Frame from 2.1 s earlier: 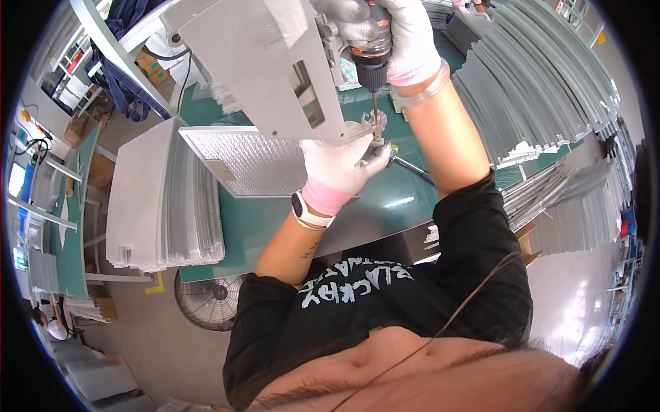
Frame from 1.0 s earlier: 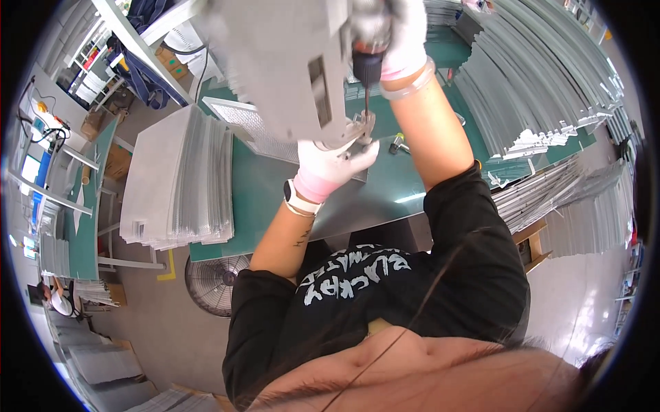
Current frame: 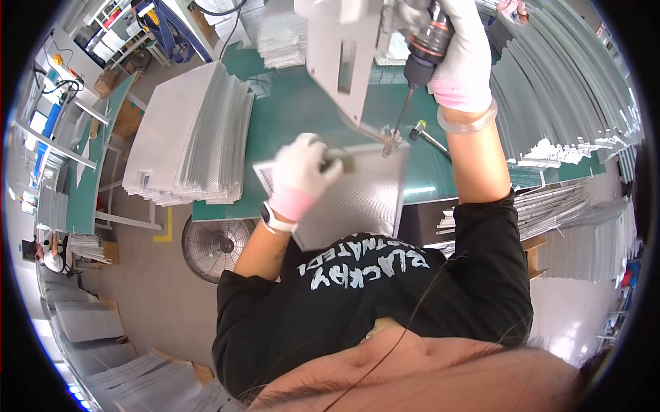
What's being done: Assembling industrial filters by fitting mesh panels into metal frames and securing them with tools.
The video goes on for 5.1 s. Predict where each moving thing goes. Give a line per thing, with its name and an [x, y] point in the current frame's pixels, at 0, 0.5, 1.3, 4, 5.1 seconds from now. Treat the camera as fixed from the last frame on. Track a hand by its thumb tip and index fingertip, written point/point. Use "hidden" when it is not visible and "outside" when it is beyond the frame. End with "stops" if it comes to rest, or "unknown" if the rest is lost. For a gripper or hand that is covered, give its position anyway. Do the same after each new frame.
orange and black power driver with grey screw feeder: [402, 46] [368, 88] [342, 114] outside outside
aluminium-framed mesh filter: [345, 196] [366, 215] [383, 220] [352, 142] [596, 84]
fine notched metal mesh sheet: [168, 129] [168, 129] [168, 129] [168, 129] [129, 59]
left hand: [337, 166]/[323, 160] [356, 209]/[347, 199] [371, 216]/[369, 195] [358, 52]/[342, 47] [215, 177]/[172, 133]
right hand: outside [415, 48]/[386, 42] [384, 108]/[316, 51] unknown

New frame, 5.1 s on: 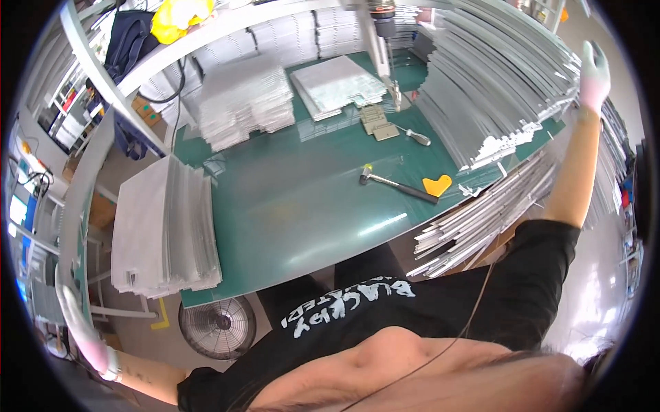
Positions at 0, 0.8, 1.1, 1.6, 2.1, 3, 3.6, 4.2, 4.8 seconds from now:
fine notched metal mesh sheet: [80, 211] [260, 211] [278, 209] [280, 200] [284, 204] hidden hidden hidden hidden
notched metal mesh sheet: [242, 84] [242, 84] [219, 89] [223, 99] [226, 128] [273, 201] [273, 200] [285, 200] [285, 200]
coarse notched metal mesh sheet: [335, 80] [335, 80] [335, 80] [335, 80] [335, 80] [335, 80] [335, 80] [321, 79] [310, 92]
left hand: [187, 301]/[139, 264] [295, 257]/[289, 238] [302, 231]/[284, 215] [261, 222]/[265, 209] [218, 229]/[239, 212] [259, 237]/[235, 223] [255, 239]/[239, 219] [275, 266]/[249, 243] [289, 258]/[280, 236]
right hand: [580, 40]/[587, 40] [309, 178]/[303, 158] [237, 93]/[244, 70] [273, 98]/[267, 81] [311, 108]/[306, 82] [334, 225]/[330, 210] [335, 208]/[332, 199] [320, 92]/[339, 77] [337, 149]/[366, 103]

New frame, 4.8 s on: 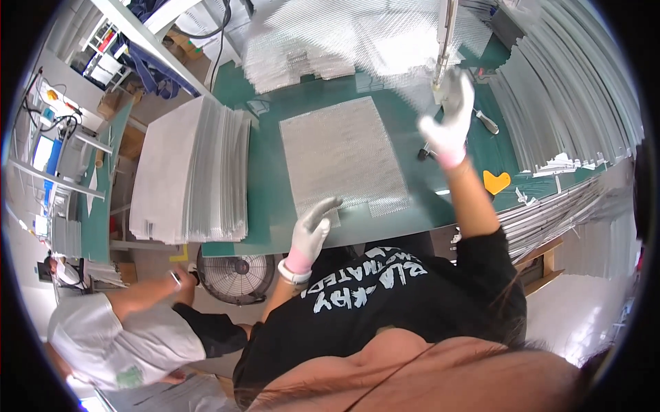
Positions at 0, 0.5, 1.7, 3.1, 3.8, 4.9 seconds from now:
coarse notched metal mesh sheet: [397, 46] [318, 148] [349, 165] [346, 188] [346, 188] [361, 201]
olive plastic latch handle: [458, 108] [458, 108] [454, 105] [366, 251] [362, 247] [399, 255]
left hand: [332, 222]/[328, 194] [302, 205]/[274, 187] [327, 210]/[313, 177] [359, 254]/[365, 257] [349, 254]/[360, 247] [390, 244]/[399, 220]
right hand: [414, 118]/[457, 76] [407, 192]/[419, 149] [453, 110]/[456, 91] [381, 243]/[379, 250] [379, 244]/[375, 245] [404, 239]/[399, 239]

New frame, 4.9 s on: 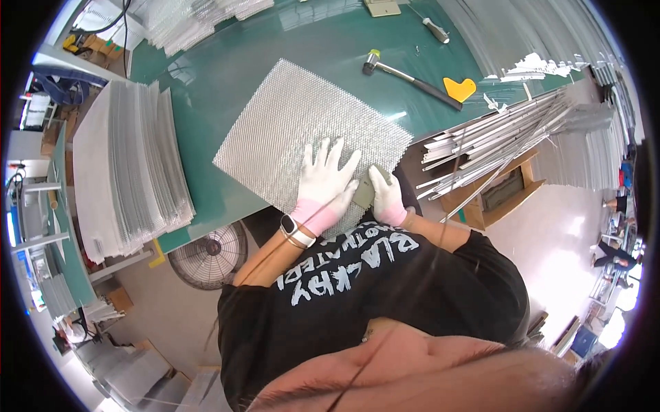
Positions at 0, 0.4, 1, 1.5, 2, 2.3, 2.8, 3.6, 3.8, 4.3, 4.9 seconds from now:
coarse notched metal mesh sheet: [307, 139] [301, 126] [294, 144] [304, 141] [310, 155] [308, 157] [311, 158] [331, 119] [319, 101] [316, 124] [308, 132]
olive plastic latch handle: [367, 190] [346, 177] [335, 197] [344, 195] [360, 205] [361, 201] [359, 203] [355, 186] [341, 161] [352, 181] [342, 181]
left hand: [354, 179]/[357, 150] [326, 169]/[337, 144] [318, 189]/[328, 167] [322, 183]/[335, 161] [335, 199]/[349, 173] [336, 199]/[349, 171] [334, 199]/[348, 172] [340, 194]/[342, 147] [330, 174]/[334, 131] [344, 194]/[339, 146] [325, 170]/[336, 150]
right hand: [368, 169]/[363, 171] [329, 178]/[326, 176] [324, 184]/[318, 186] [342, 193]/[335, 185] [352, 184]/[355, 174] [352, 180]/[351, 173] [364, 179]/[350, 178] [458, 194]/[461, 196] [465, 188]/[460, 190] [372, 202]/[365, 190] [335, 176]/[328, 184]

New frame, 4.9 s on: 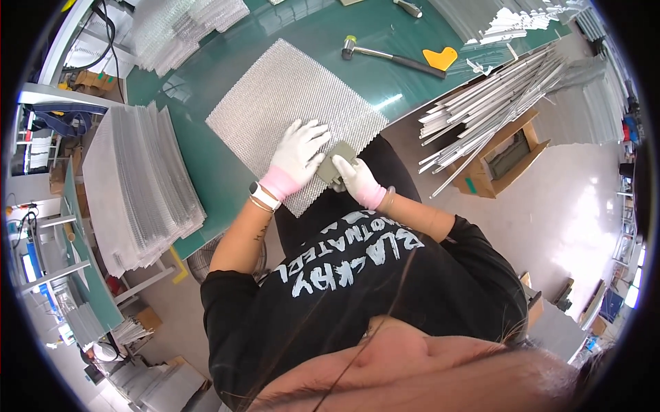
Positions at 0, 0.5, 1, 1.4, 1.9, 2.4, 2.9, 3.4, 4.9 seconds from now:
coarse notched metal mesh sheet: [294, 121] [302, 132] [303, 101] [300, 88] [285, 74] [285, 74] [285, 74] [255, 87] [248, 92]
olive plastic latch handle: [336, 163] [353, 175] [333, 151] [324, 139] [308, 114] [308, 114] [308, 114] [260, 136] [275, 137]
aluminium frame strip: [487, 139] [487, 139] [487, 139] [487, 149] [464, 153] [433, 231] [405, 170] [361, 142] [377, 165]
left hand: [321, 157]/[328, 136] [336, 174]/[344, 152] [319, 148]/[327, 125] [320, 151]/[313, 120] [387, 188]/[389, 140] [154, 248]/[231, 233] [284, 182]/[252, 167] [302, 111]/[319, 109] [227, 153]/[230, 137]
right hand: [333, 161]/[328, 170] [348, 167]/[349, 163] [347, 181]/[349, 171] [450, 171]/[455, 174] [420, 149]/[403, 151] [565, 122]/[556, 124] [353, 53]/[352, 61] [362, 141]/[363, 111] [344, 87]/[342, 84]

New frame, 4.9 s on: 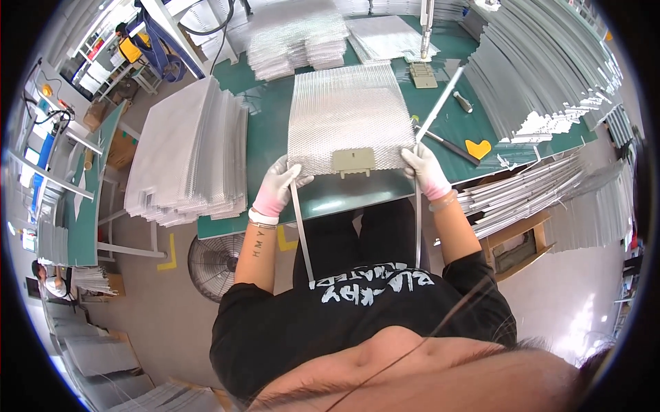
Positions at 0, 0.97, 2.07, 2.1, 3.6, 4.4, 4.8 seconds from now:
coarse notched metal mesh sheet: [349, 118] outside [330, 99] [331, 101] [328, 99] [331, 102] [341, 106]
olive plastic latch handle: [353, 160] [325, 72] [337, 148] [337, 148] [341, 154] [338, 138] [338, 147]
aluminium frame strip: [418, 206] [409, 129] [402, 110] [403, 112] [404, 107] [404, 102] [404, 75]
left hand: [296, 162]/[301, 153] [257, 92]/[243, 78] [279, 139]/[270, 121] [280, 140]/[271, 123] [322, 170]/[277, 161] [250, 125]/[242, 132] [267, 188]/[280, 180]
right hand: [404, 149]/[403, 147] [399, 65]/[412, 76] [399, 107]/[398, 94] [398, 110]/[398, 96] [358, 154]/[402, 129] [420, 88]/[417, 74] [436, 143]/[428, 132]

